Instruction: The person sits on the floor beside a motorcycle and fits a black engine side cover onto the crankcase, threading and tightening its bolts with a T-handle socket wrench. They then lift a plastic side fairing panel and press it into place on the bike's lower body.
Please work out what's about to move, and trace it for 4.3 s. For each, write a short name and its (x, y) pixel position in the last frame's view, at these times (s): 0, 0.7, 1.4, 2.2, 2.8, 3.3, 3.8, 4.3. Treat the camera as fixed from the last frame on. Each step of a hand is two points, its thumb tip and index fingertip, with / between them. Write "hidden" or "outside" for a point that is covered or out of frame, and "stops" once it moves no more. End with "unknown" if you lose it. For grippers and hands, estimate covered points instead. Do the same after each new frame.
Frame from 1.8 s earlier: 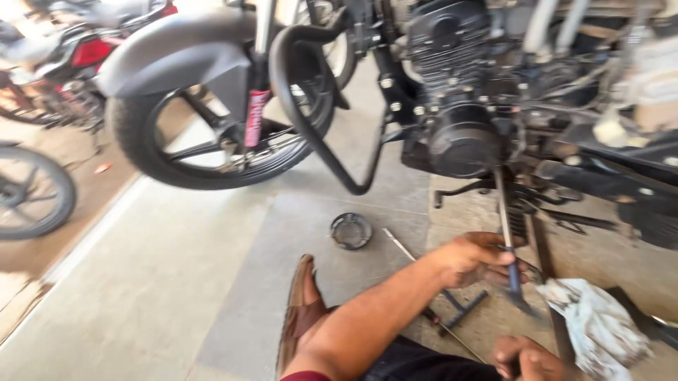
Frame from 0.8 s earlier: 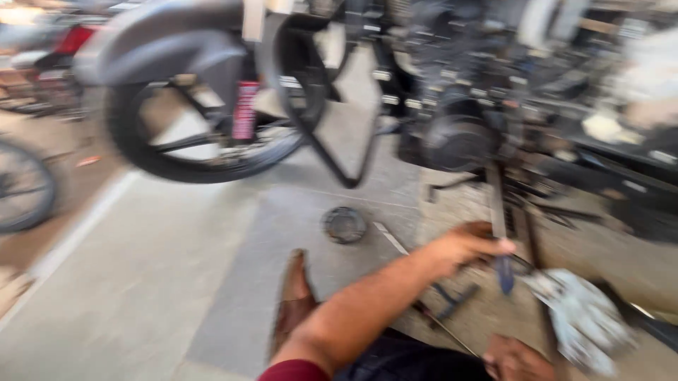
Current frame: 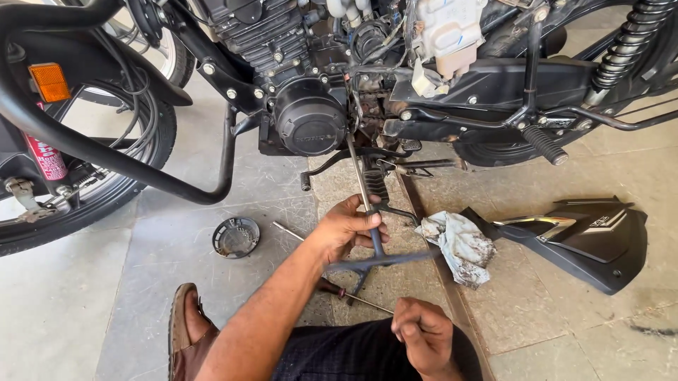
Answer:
T-handle socket wrench: (371, 215) (370, 214) (355, 221) (384, 207) (493, 308) (524, 298) stops
left hand: (378, 216)/(379, 200) (374, 207)/(387, 196) (325, 212)/(344, 195) (461, 219)/(447, 214) (347, 150)/(319, 99) (355, 121)/(342, 76) (355, 130)/(360, 97) (354, 119)/(360, 96)
right hand: (407, 325)/(397, 328) (397, 294)/(397, 286) (362, 259)/(377, 251) (386, 245)/(390, 228) (496, 344)/(500, 349) (491, 350)/(489, 337) (360, 142)/(365, 121) (355, 142)/(359, 136)

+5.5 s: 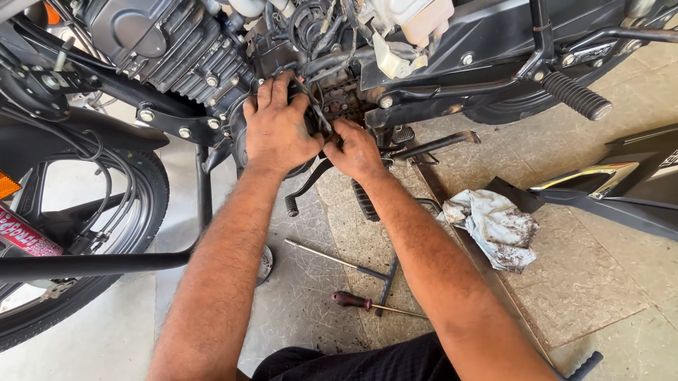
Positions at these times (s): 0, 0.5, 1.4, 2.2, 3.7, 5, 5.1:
left hand: (317, 140)/(306, 104) (320, 122)/(308, 102) (315, 108)/(317, 92) (306, 95)/(305, 77) (313, 89)/(300, 75) (328, 80)/(299, 58) (328, 79)/(301, 57)
right hand: (327, 141)/(329, 129) (325, 133)/(336, 124) (325, 126)/(329, 121) (331, 140)/(328, 127) (325, 127)/(325, 121) (334, 118)/(337, 78) (335, 122)/(334, 81)

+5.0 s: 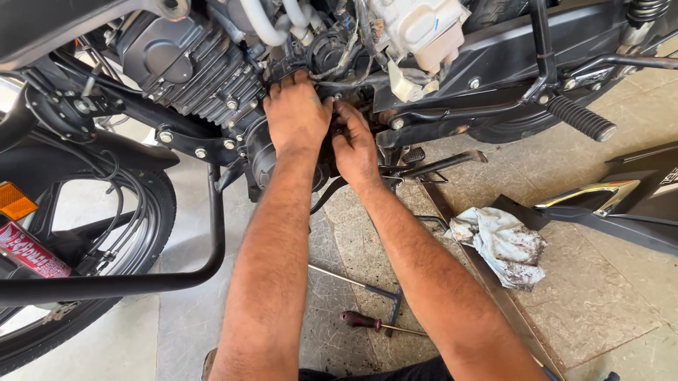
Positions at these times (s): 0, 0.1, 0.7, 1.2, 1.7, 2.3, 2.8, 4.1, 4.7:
stained light blue rag: (501, 243) (501, 243) (501, 243) (501, 243) (501, 243) (501, 243) (493, 234) (282, 173) (255, 233)
left hand: (331, 102)/(303, 82) (331, 101)/(305, 82) (345, 112)/(307, 89) (336, 113)/(301, 91) (295, 102)/(278, 82) (299, 196)/(249, 146) (311, 313)/(294, 294) (309, 289)/(301, 279) (306, 285)/(299, 276)
right hand: (337, 138)/(339, 101) (337, 141)/(336, 103) (335, 146)/(344, 118) (357, 148)/(362, 125) (388, 161)/(394, 153) (417, 173)/(414, 165) (510, 224)/(521, 212) (282, 141)/(333, 120) (256, 195)/(298, 181)

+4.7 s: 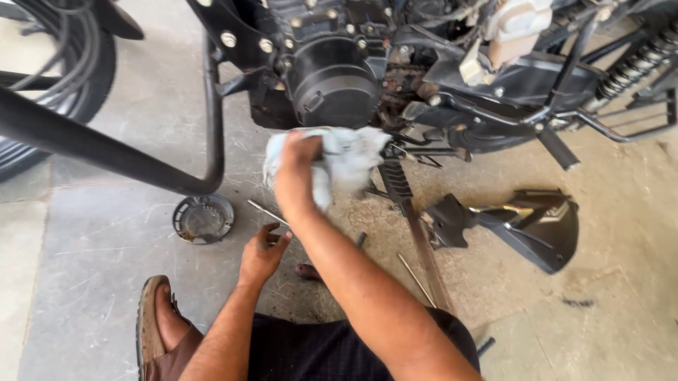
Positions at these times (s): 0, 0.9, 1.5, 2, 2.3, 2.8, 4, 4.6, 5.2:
stained light blue rag: (331, 161) (384, 123) (304, 156) (328, 156) (338, 147) (309, 73) (330, 73) (379, 145) (336, 152)
right hand: (317, 124)/(336, 129) (322, 123)/(372, 111) (316, 129)/(338, 134) (402, 125)/(364, 111) (334, 135)/(352, 120) (266, 122)/(289, 87) (294, 108)/(305, 74) (422, 127)/(440, 100) (364, 122)/(366, 118)

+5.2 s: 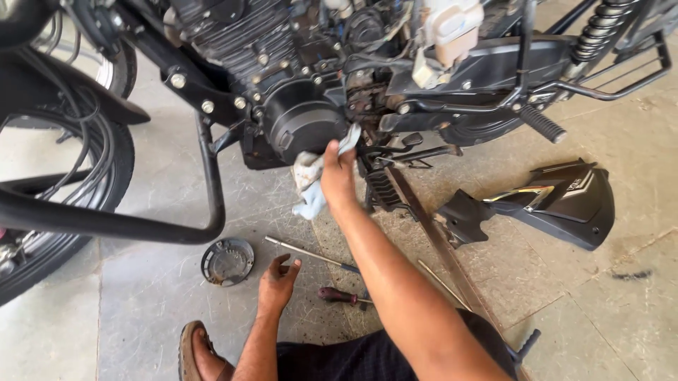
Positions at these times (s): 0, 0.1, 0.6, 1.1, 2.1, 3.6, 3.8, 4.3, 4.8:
stained light blue rag: (314, 178) (306, 187) (304, 281) (298, 271) (293, 307) stops
black sprocket cover: (463, 216) (463, 216) (463, 216) (463, 216) (443, 259) (346, 114) (359, 110) (365, 116) (369, 110)
left hand: (299, 262)/(287, 256) (298, 263)/(286, 257) (280, 261)/(293, 255) (277, 251)/(282, 258) (384, 301)/(371, 263) (351, 141)/(338, 78) (357, 137)/(347, 82) (363, 138)/(358, 82) (362, 133)/(361, 82)
right hand: (333, 144)/(338, 139) (318, 159)/(314, 160) (327, 294)/(317, 262) (487, 234)/(486, 241) (481, 234)/(474, 232) (394, 132)/(386, 133) (399, 127)/(399, 119) (399, 144)/(405, 128) (392, 149)/(395, 148)

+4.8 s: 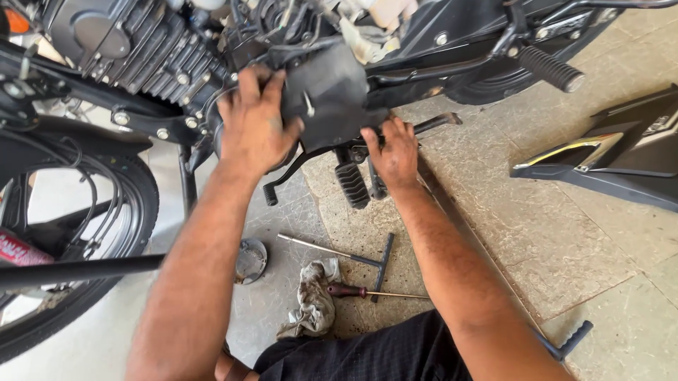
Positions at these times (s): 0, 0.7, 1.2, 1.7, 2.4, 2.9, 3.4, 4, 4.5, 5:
black sprocket cover: (326, 95) (319, 90) (323, 94) (325, 100) (332, 99) (325, 109) (324, 113) (348, 121) (348, 132) (352, 131)
left hand: (300, 133)/(281, 75) (298, 134)/(271, 65) (302, 132)/(270, 71) (296, 108)/(278, 70) (297, 106)/(262, 69) (302, 111)/(259, 71) (302, 100)/(248, 61) (359, 91)/(308, 72) (356, 81)/(314, 69) (365, 81)/(323, 68)
right hand: (361, 135)/(374, 129) (354, 125)/(372, 120) (358, 127)/(372, 124) (353, 136)/(357, 131) (364, 131)/(368, 128) (354, 141)/(355, 130) (352, 140)/(356, 131) (354, 146)/(361, 136) (352, 143)/(364, 131) (355, 141)/(363, 129)

